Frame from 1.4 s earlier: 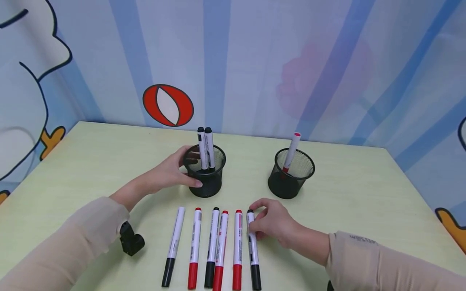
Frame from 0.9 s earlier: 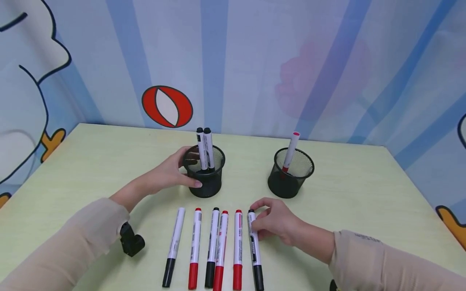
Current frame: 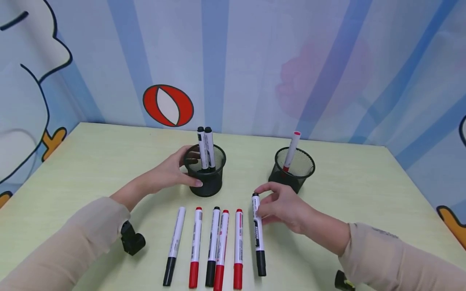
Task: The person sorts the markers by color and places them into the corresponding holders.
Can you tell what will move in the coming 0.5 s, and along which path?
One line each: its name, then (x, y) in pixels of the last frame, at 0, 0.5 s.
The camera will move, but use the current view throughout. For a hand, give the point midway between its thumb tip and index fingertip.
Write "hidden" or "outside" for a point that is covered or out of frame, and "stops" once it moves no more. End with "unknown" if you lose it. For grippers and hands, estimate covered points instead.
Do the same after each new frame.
white marker with black cap: (258, 234) (261, 216)
right hand: (253, 198) (258, 182)

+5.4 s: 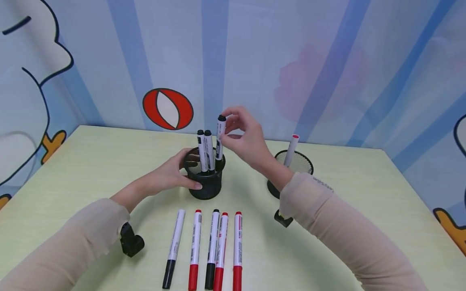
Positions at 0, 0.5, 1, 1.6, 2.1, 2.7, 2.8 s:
white marker with black cap: (220, 142) (219, 151) (219, 156) (218, 156) (208, 154) stops
right hand: (222, 127) (220, 137) (220, 143) (219, 146) (220, 144) (233, 131) (237, 129)

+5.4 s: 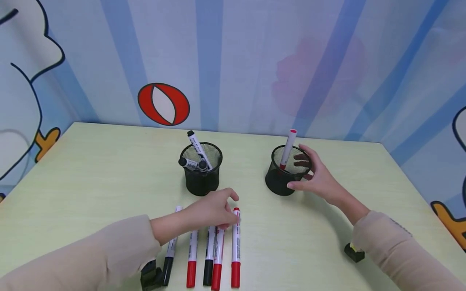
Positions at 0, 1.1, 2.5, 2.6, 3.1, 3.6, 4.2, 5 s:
white marker with red cap: (236, 247) (238, 247) (264, 224) (269, 215) (285, 180) (294, 156) (294, 141) (280, 147)
left hand: (238, 206) (250, 216) (273, 191) (275, 182) (289, 155) (296, 134) (295, 120) (282, 133)

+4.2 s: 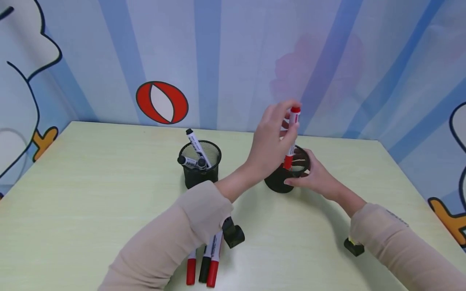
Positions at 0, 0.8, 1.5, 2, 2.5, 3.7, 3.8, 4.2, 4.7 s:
white marker with red cap: (292, 138) (279, 145) (278, 152) (279, 152) (296, 157) stops
left hand: (293, 118) (280, 131) (279, 138) (279, 138) (277, 139) (255, 186) (248, 190) (231, 197) (231, 205)

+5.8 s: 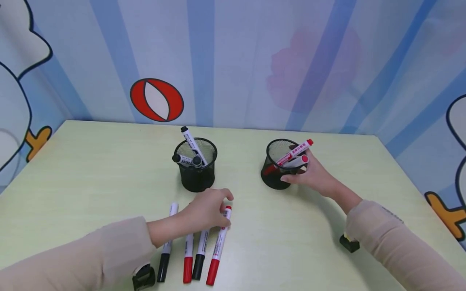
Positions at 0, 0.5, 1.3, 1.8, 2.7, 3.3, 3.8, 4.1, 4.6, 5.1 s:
white marker with red cap: (220, 245) (223, 243) (240, 235) (262, 214) (285, 165) (295, 146) (289, 139) (286, 145) (284, 152) (284, 155)
left hand: (232, 208) (236, 211) (251, 201) (269, 182) (291, 141) (300, 126) (292, 120) (289, 130) (286, 139) (286, 142)

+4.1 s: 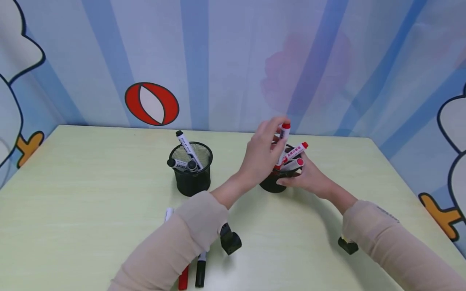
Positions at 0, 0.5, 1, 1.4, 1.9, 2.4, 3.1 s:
white marker with red cap: (281, 148) (279, 155) (279, 157) stops
left hand: (284, 133) (282, 142) (282, 145) (281, 147) (280, 147) (277, 148) (275, 151)
right hand: (274, 165) (275, 165) (275, 165) (275, 164) (275, 163) (275, 164) (286, 163)

